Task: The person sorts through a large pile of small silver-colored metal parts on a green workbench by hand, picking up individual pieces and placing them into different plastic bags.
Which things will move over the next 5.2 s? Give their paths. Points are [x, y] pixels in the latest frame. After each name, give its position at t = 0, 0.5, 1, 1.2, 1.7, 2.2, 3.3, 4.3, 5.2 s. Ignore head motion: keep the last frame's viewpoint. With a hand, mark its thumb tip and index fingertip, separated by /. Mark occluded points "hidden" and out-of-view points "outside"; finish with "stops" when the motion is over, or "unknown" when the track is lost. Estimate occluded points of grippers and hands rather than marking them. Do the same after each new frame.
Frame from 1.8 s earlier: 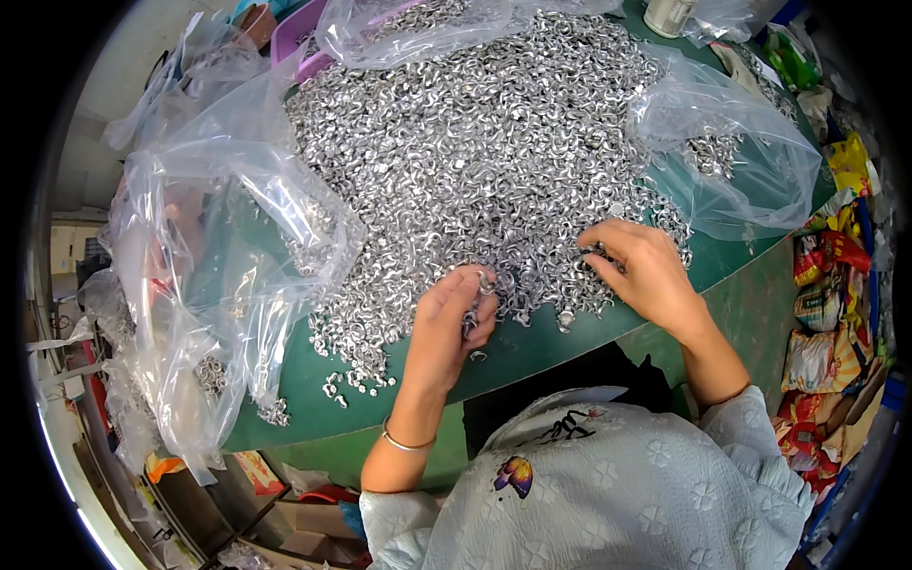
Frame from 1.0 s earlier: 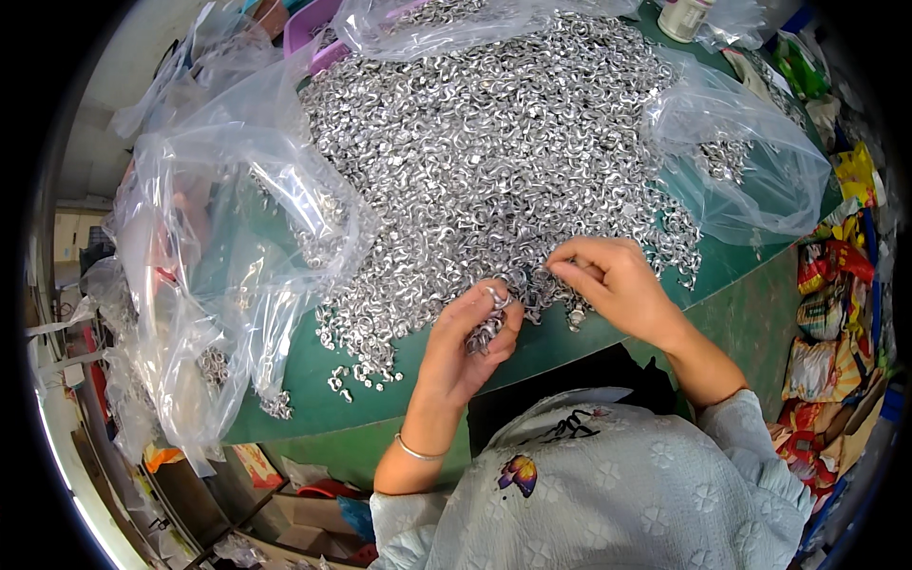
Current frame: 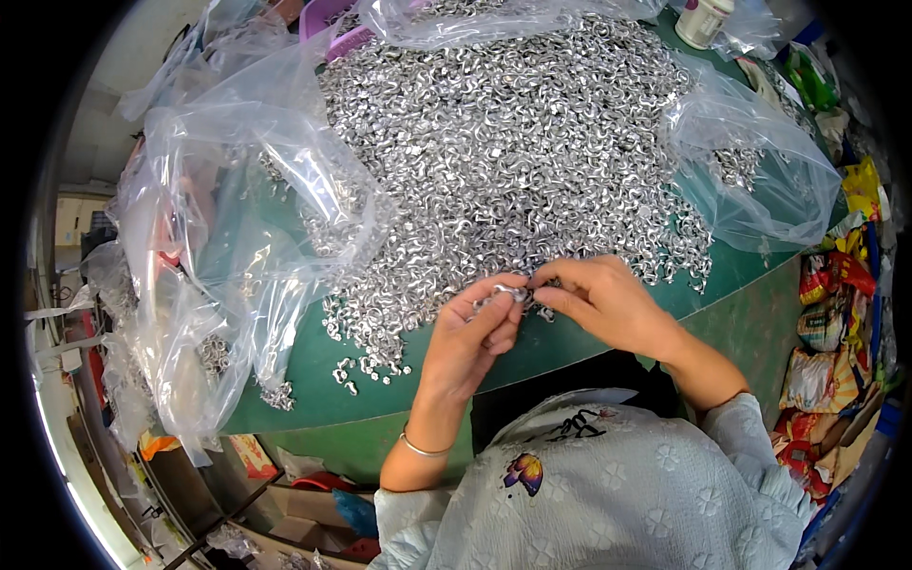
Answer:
handful of small silver metal parts: [484, 305] [496, 324] [480, 324] [471, 325] [474, 327] [473, 333] stops
small bunch of silver metal parts: hidden hidden hidden hidden hidden hidden [523, 227] [512, 206] [520, 208]
left hand: [506, 294]/[517, 278] [495, 290]/[512, 284] [471, 284]/[496, 288] [456, 281]/[487, 298] [462, 286]/[494, 294] [463, 296]/[496, 298] [466, 300]/[495, 297] [462, 301]/[492, 299] [459, 303]/[486, 302]
right hand: [543, 296]/[546, 285] [547, 281]/[553, 277] [534, 249]/[530, 239] [536, 236]/[535, 227] [512, 204]/[511, 222] [482, 238]/[474, 217] [508, 197]/[504, 218] [478, 212]/[486, 215] [510, 181]/[512, 193]

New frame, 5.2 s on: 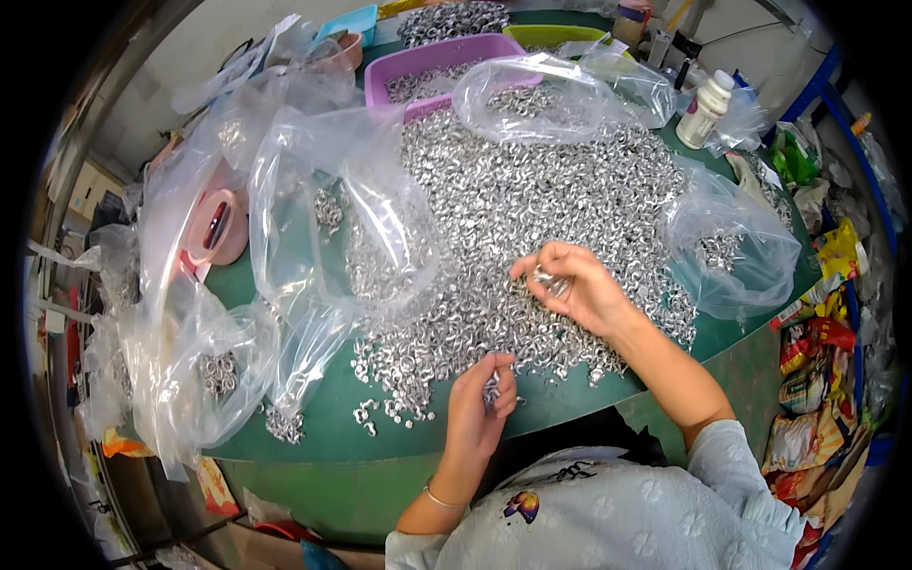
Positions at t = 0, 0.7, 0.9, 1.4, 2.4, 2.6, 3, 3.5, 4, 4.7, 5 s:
handful of small silver metal parts: [492, 389] [489, 392] [489, 396] [471, 397] [545, 407] [560, 408] [568, 433] hidden hidden [528, 418] [528, 413]
small bunch of silver metal parts: [551, 282] hidden hidden hidden hidden hidden [650, 344] [593, 352] [620, 317] [576, 359] [594, 352]
small curved silver metal part: hidden [501, 321] [524, 302] [657, 280] hidden hidden hidden hidden hidden hidden hidden
left hand: [488, 359]/[511, 360] [486, 361]/[509, 362] [485, 363]/[508, 364] [462, 366]/[485, 362] [514, 356]/[537, 373] [558, 367]/[575, 391] [584, 401]/[598, 400] [563, 396]/[577, 404] [541, 382]/[557, 398] [552, 399]/[545, 388] [552, 396]/[542, 382]
right hand: [546, 260]/[547, 270] [504, 326]/[500, 310] [525, 309]/[523, 298] [670, 276]/[660, 275] [811, 255]/[803, 247] [804, 296]/[786, 286] [633, 320]/[635, 339] [575, 353]/[575, 339] [608, 324]/[609, 310] [570, 365]/[573, 352] [566, 361]/[573, 357]

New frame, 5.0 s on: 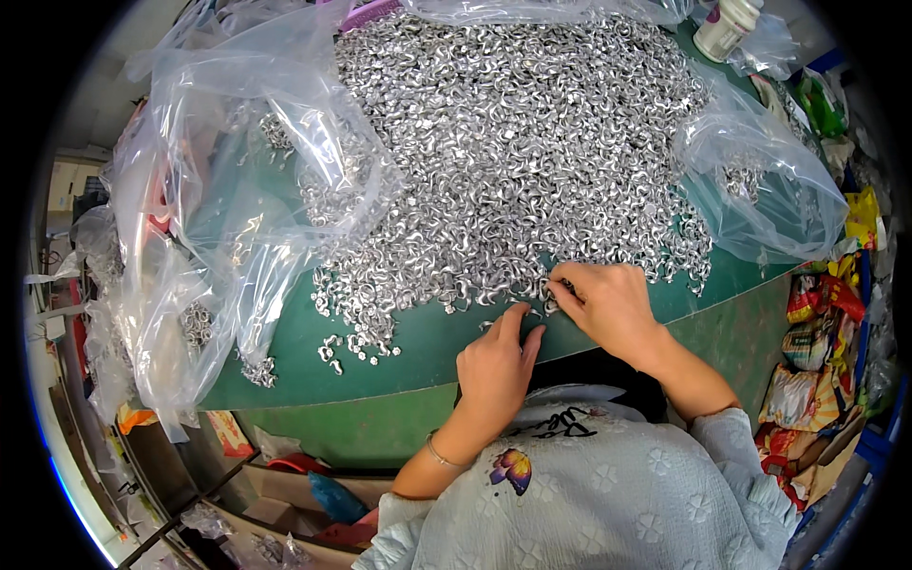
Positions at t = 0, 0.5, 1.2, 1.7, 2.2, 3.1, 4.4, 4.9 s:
handful of small silver metal parts: [507, 349] [508, 339] [494, 337] hidden hidden [494, 331] [514, 373] [515, 363]
small bunch of silver metal parts: [587, 280] [624, 268] [617, 277] [633, 270] [657, 270] [597, 312] [621, 352] [615, 343]
small curved silver metal part: hidden hidden hidden hidden [551, 307] [531, 305] [564, 352] [564, 344]
left hand: [537, 328]/[524, 311] [522, 316]/[515, 307] [504, 310]/[500, 293] [524, 318]/[520, 303] [552, 320]/[546, 301] [524, 312]/[529, 307] [555, 349]/[556, 343] [560, 355]/[561, 349]
right hand: [553, 288]/[562, 284] [590, 260]/[596, 255] [591, 275]/[593, 262] [604, 256]/[606, 256] [660, 232]/[646, 250] [559, 314]/[558, 296] [573, 358]/[575, 347] [574, 355]/[579, 342]

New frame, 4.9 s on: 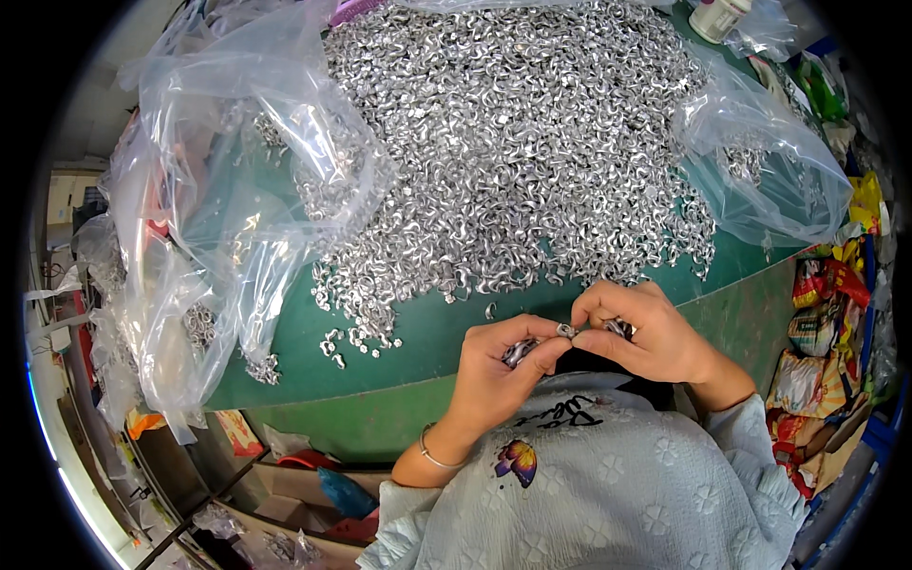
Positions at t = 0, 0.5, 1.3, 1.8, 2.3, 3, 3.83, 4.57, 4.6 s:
handful of small silver metal parts: [517, 352] [534, 379] [519, 357] [515, 358] [516, 371] [513, 377] [519, 381] [521, 312] [522, 312]
small bunch of silver metal parts: [618, 329] [625, 357] [619, 338] hidden hidden [622, 347] [618, 355] hidden hidden
small curved silver metal part: [566, 331] [579, 357] [568, 341] [568, 341] [568, 364] [568, 359] [568, 364] [801, 219] [795, 215]
left hand: [562, 342]/[563, 336] [576, 374]/[574, 364] [560, 347]/[566, 348] [555, 344]/[574, 331] [566, 369]/[582, 347] [572, 377]/[565, 337] [573, 374]/[564, 342] [549, 292]/[562, 291] [550, 291]/[562, 291]
right hand: [576, 342]/[581, 329] [586, 369]/[594, 364] [579, 349]/[579, 335] [576, 349]/[570, 325] [608, 368]/[580, 351] [573, 363]/[571, 358] [578, 367]/[575, 372] [804, 212]/[795, 227] [798, 209]/[791, 225]

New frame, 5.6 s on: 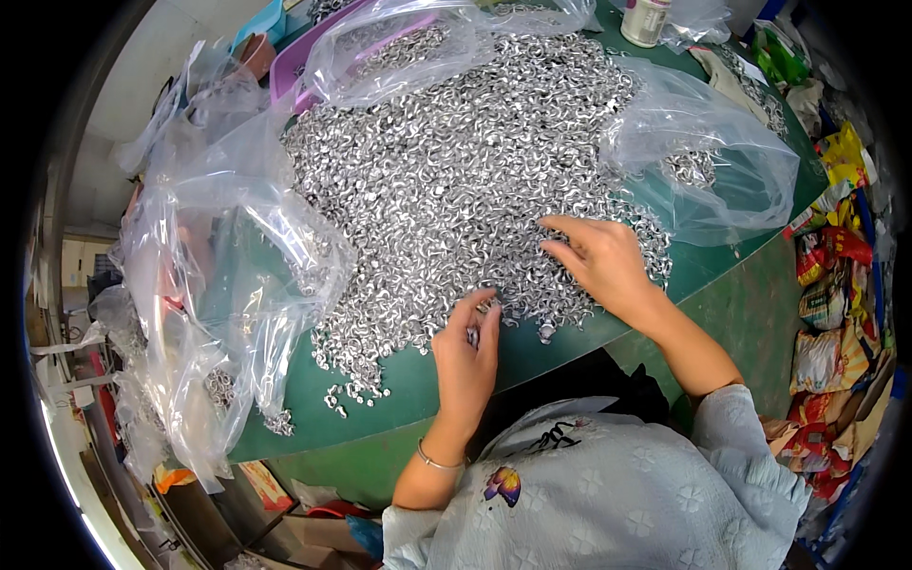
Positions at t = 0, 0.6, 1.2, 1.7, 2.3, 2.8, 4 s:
handful of small silver metal parts: [473, 333] hidden hidden hidden hidden [506, 362] [531, 351]
small bunch of silver metal parts: hidden hidden hidden hidden [624, 254] [664, 250] [626, 253]
left hand: [495, 312]/[493, 296] [486, 311]/[486, 294] [463, 320]/[462, 304] [474, 327]/[478, 318] [513, 323]/[534, 340] [515, 317]/[537, 323] [531, 312]/[555, 311]
right hand: [545, 249]/[546, 229] [547, 289]/[544, 272] [547, 276]/[550, 268] [619, 234]/[622, 227] [602, 252]/[606, 239] [671, 207]/[657, 222] [613, 250]/[620, 243]

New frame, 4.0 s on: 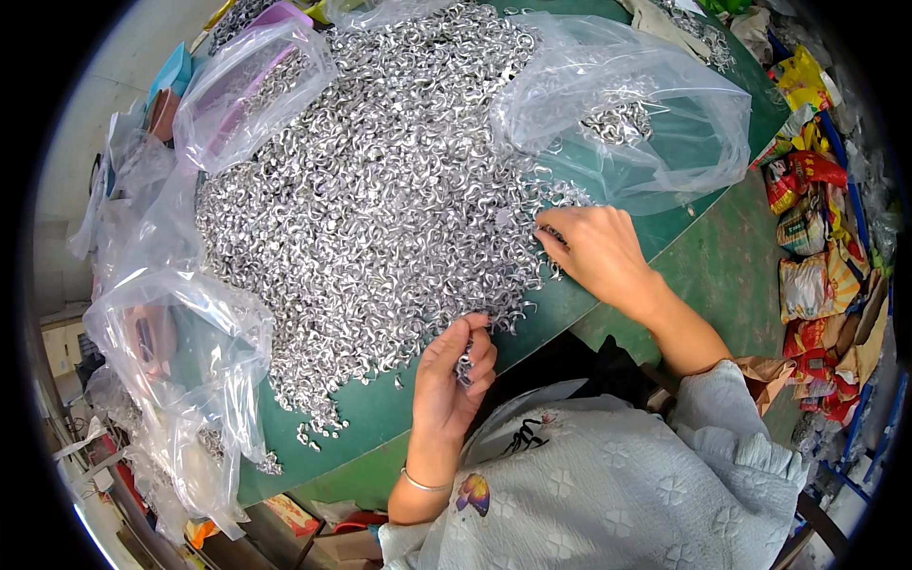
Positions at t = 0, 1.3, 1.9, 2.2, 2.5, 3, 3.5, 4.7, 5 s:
handful of small silver metal parts: [465, 366] [457, 368] [459, 366] [458, 366] [457, 366] [452, 366] [452, 369] [477, 330] [484, 320]
small bunch of silver metal parts: [556, 237] hidden [626, 239] [593, 211] [591, 207] [587, 199] hidden hidden hidden
left hand: [458, 325]/[484, 319] [455, 328]/[479, 320] [456, 328]/[480, 322] [452, 329]/[478, 320] [452, 330]/[477, 321] [450, 329]/[473, 322] [449, 330]/[473, 323] [463, 300]/[495, 270] [451, 287]/[476, 273]
right hand: [540, 236]/[548, 226] [591, 229]/[592, 219] [618, 215]/[601, 218] [564, 205]/[552, 202] [544, 191]/[547, 184] [555, 193]/[558, 186] [549, 195]/[555, 193] [470, 336]/[460, 331] [522, 248]/[514, 239]

